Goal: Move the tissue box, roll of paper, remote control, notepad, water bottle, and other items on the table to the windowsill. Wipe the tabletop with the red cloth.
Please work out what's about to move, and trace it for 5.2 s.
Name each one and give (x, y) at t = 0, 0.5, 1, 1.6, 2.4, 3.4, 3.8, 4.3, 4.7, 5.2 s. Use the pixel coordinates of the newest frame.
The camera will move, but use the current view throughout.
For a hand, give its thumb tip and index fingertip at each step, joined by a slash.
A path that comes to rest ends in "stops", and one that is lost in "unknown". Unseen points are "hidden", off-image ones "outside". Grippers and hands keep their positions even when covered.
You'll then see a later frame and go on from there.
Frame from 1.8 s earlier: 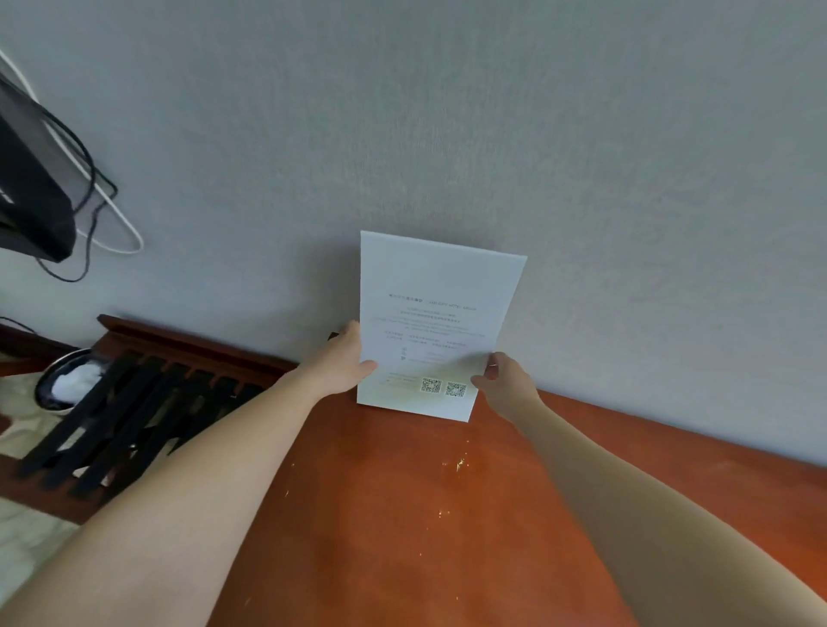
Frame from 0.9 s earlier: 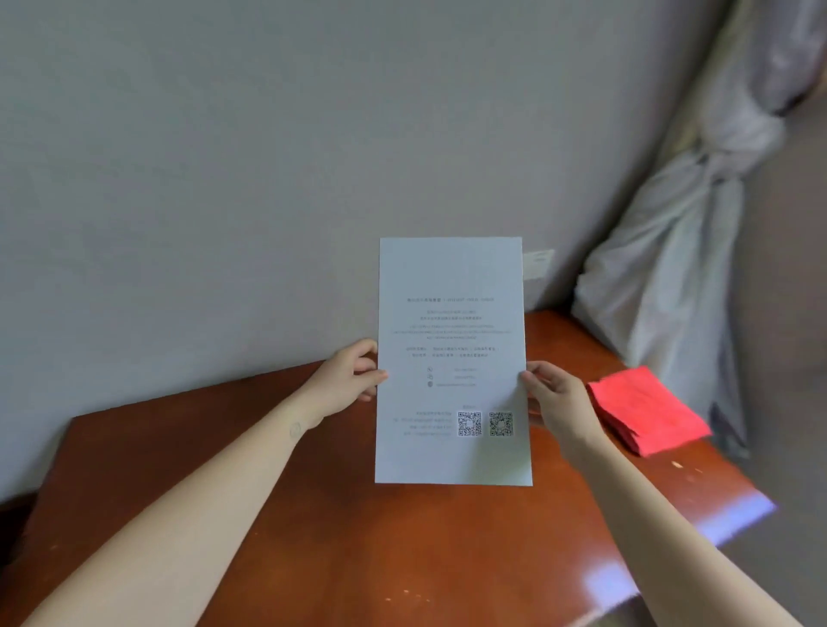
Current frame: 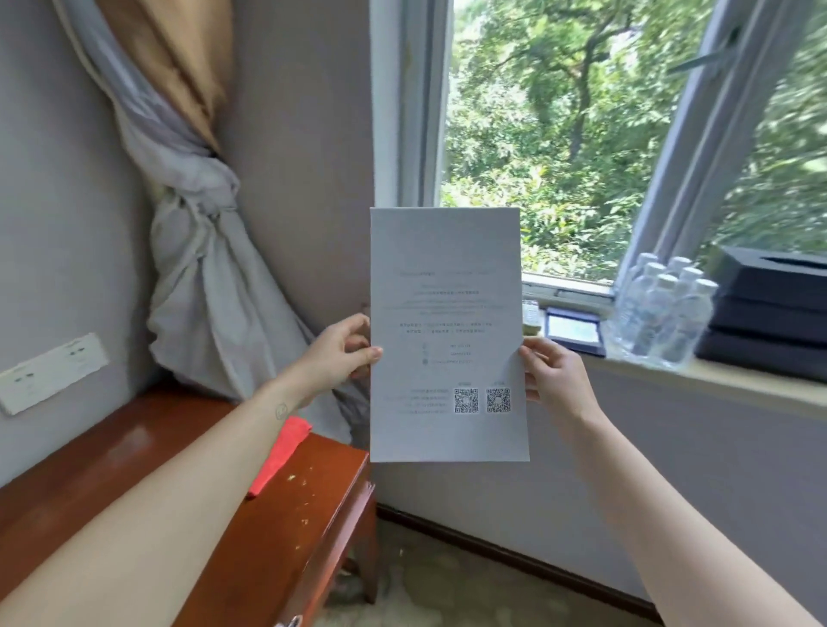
white sign with QR codes: (447, 334) (621, 337) (821, 351) outside outside outside outside outside outside outside
left hand: (377, 351)/(383, 342) (543, 337)/(553, 322) (709, 335)/(736, 319) outside outside outside outside outside outside (769, 484)/(714, 449)
right hand: (520, 350)/(509, 348) (709, 364)/(693, 357) outside outside outside outside outside outside outside (805, 455)/(763, 438)

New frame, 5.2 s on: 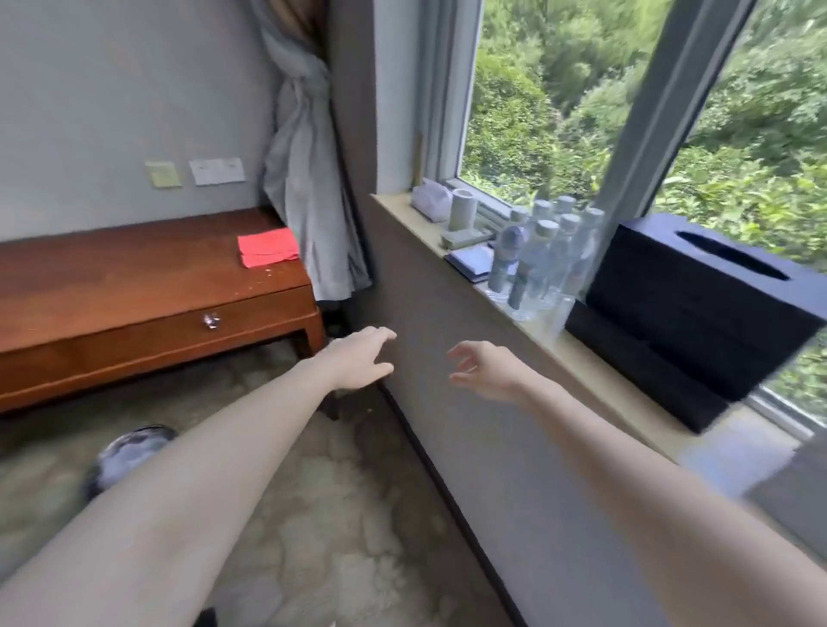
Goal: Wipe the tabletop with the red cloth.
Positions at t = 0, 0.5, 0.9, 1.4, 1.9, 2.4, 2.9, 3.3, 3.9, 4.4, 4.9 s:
red cloth: (267, 247) (267, 247) (267, 247) (273, 249) (276, 253) (271, 284) (273, 294) (277, 282) (274, 252) (274, 253) (262, 229)
left hand: (392, 366)/(394, 333) (248, 308)/(247, 287) (245, 249)/(240, 242) (260, 243)/(255, 236) (254, 252)/(251, 247) (243, 285)/(242, 275) (251, 295)/(246, 284) (259, 279)/(251, 269) (259, 250)/(250, 240) (264, 251)/(254, 240) (254, 226)/(247, 216)
right hand: (451, 378)/(449, 358) (309, 309)/(310, 299) (293, 250)/(293, 240) (277, 239)/(276, 231) (261, 250)/(258, 240) (252, 280)/(249, 269) (259, 289)/(254, 278) (264, 273)/(260, 263) (262, 243)/(258, 234) (268, 241)/(267, 237) (258, 218)/(258, 212)

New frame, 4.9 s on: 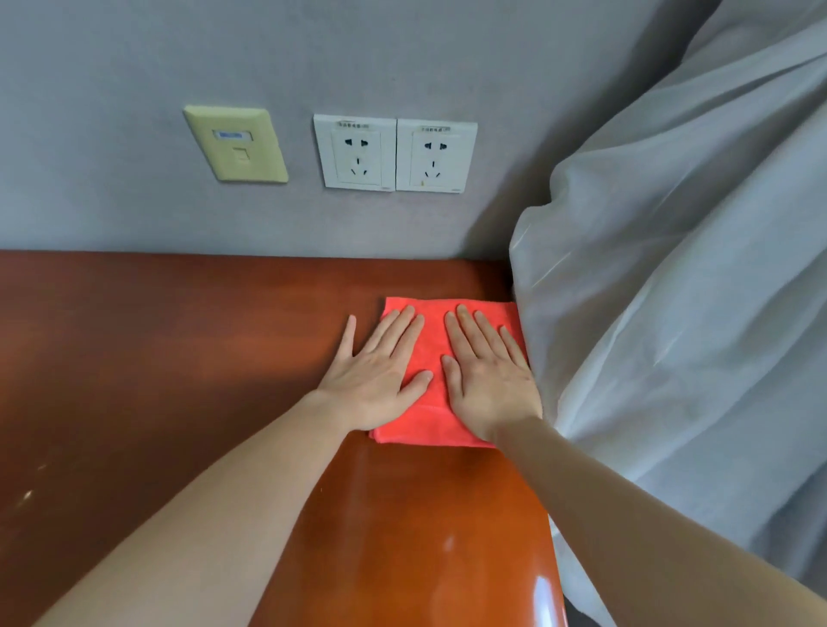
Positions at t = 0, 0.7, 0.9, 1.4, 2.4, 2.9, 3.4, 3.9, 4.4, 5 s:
red cloth: (450, 372) (454, 295) (447, 306) (436, 444) outside outside outside (311, 410) (349, 302) (316, 391)
left hand: (429, 368)/(420, 311) (435, 284)/(428, 245) (423, 305)/(420, 261) (408, 438)/(401, 374) outside outside outside/(221, 566) (287, 388)/(296, 329) (322, 284)/(325, 245) (286, 378)/(290, 325)
right hand: (450, 352)/(453, 308) (456, 271)/(461, 238) (445, 292)/(452, 257) (431, 420)/(436, 368) outside outside outside/(268, 572) (312, 379)/(325, 332) (344, 278)/(356, 247) (312, 367)/(325, 326)

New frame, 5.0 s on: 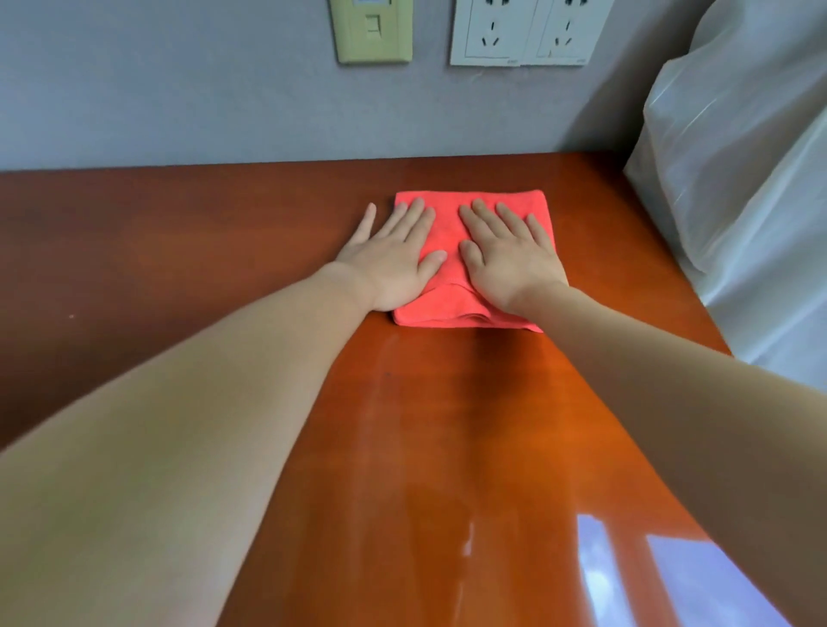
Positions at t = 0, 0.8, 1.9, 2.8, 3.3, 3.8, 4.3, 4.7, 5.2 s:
red cloth: (472, 260) outside (408, 335) (407, 195) (330, 197) (269, 204) (260, 204) (234, 247) (238, 337)
left hand: (439, 250)/(428, 206) outside (279, 281)/(257, 229) (288, 229)/(247, 181) (236, 269)/(177, 200) (214, 287)/(147, 211) (202, 299)/(134, 226) (148, 382)/(96, 288) (100, 471)/(51, 360)
right hand: (465, 237)/(464, 203) outside/(485, 622) (354, 301)/(360, 255) (381, 192)/(352, 179) (308, 195)/(271, 190) (239, 206)/(208, 202) (230, 203)/(203, 196) (211, 264)/(169, 264) (211, 341)/(153, 342)

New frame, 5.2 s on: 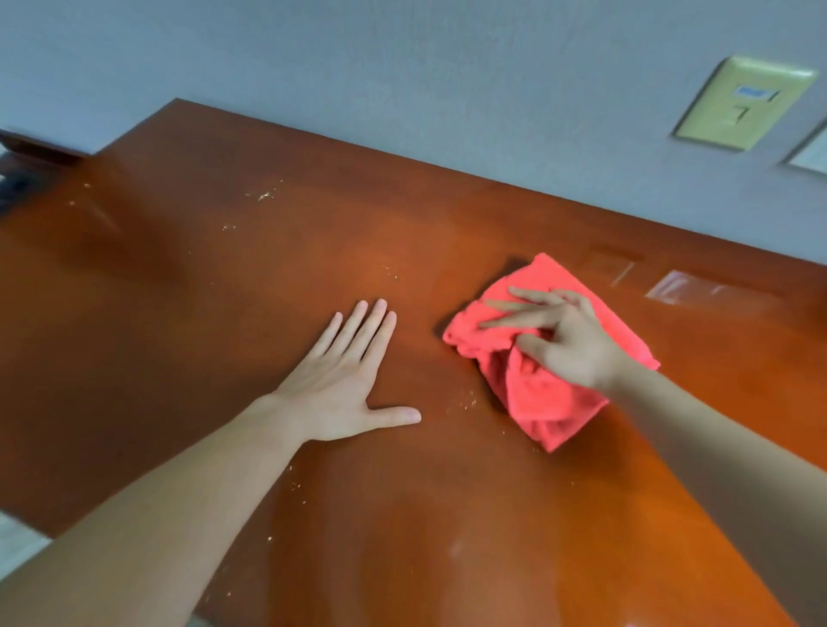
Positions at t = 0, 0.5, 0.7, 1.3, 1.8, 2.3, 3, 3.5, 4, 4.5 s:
red cloth: (548, 349) (559, 418) (525, 449) outside outside outside (452, 329) (472, 241) (455, 202) (446, 200)
left hand: (421, 409)/(391, 308) (411, 468)/(386, 340) (416, 510)/(382, 364) outside/(385, 548) outside/(354, 572) outside/(324, 466) (370, 322)/(360, 246) (381, 240)/(368, 175) (379, 244)/(363, 176) (379, 245)/(361, 175)
right hand: (516, 341)/(478, 326) (527, 403)/(483, 377) (479, 430)/(445, 396) outside outside (379, 592)/(370, 511) (401, 290)/(400, 258) (436, 201)/(442, 183) (412, 170)/(413, 156) (406, 169)/(410, 159)

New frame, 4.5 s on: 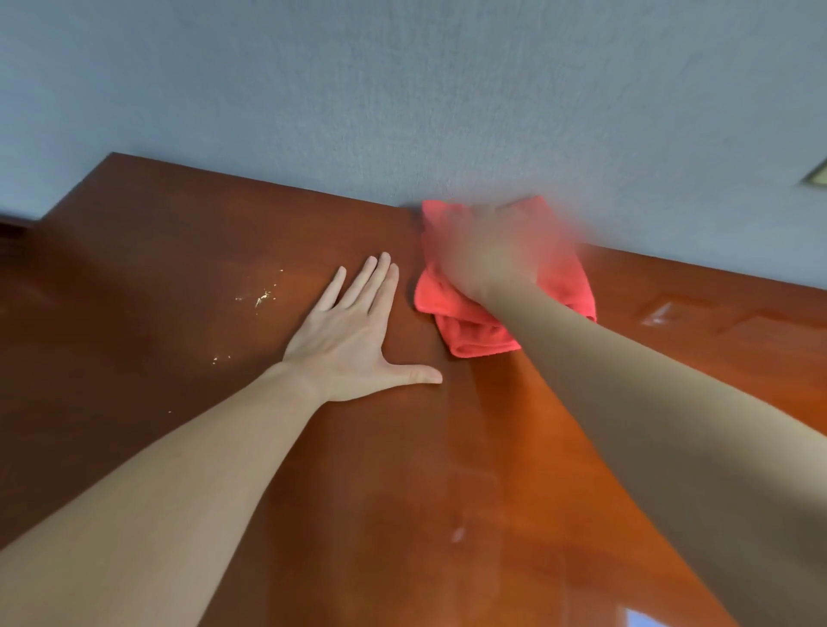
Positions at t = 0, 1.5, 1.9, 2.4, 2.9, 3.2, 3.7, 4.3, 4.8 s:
red cloth: (501, 274) (495, 459) (501, 486) outside outside outside outside outside outside
left hand: (444, 372)/(393, 258) (365, 535)/(329, 407) (374, 579)/(333, 423) outside/(312, 609) outside outside outside outside outside
right hand: (448, 240)/(445, 219) (417, 433)/(388, 400) (420, 463)/(386, 429) outside/(435, 564) outside outside outside outside outside/(289, 596)

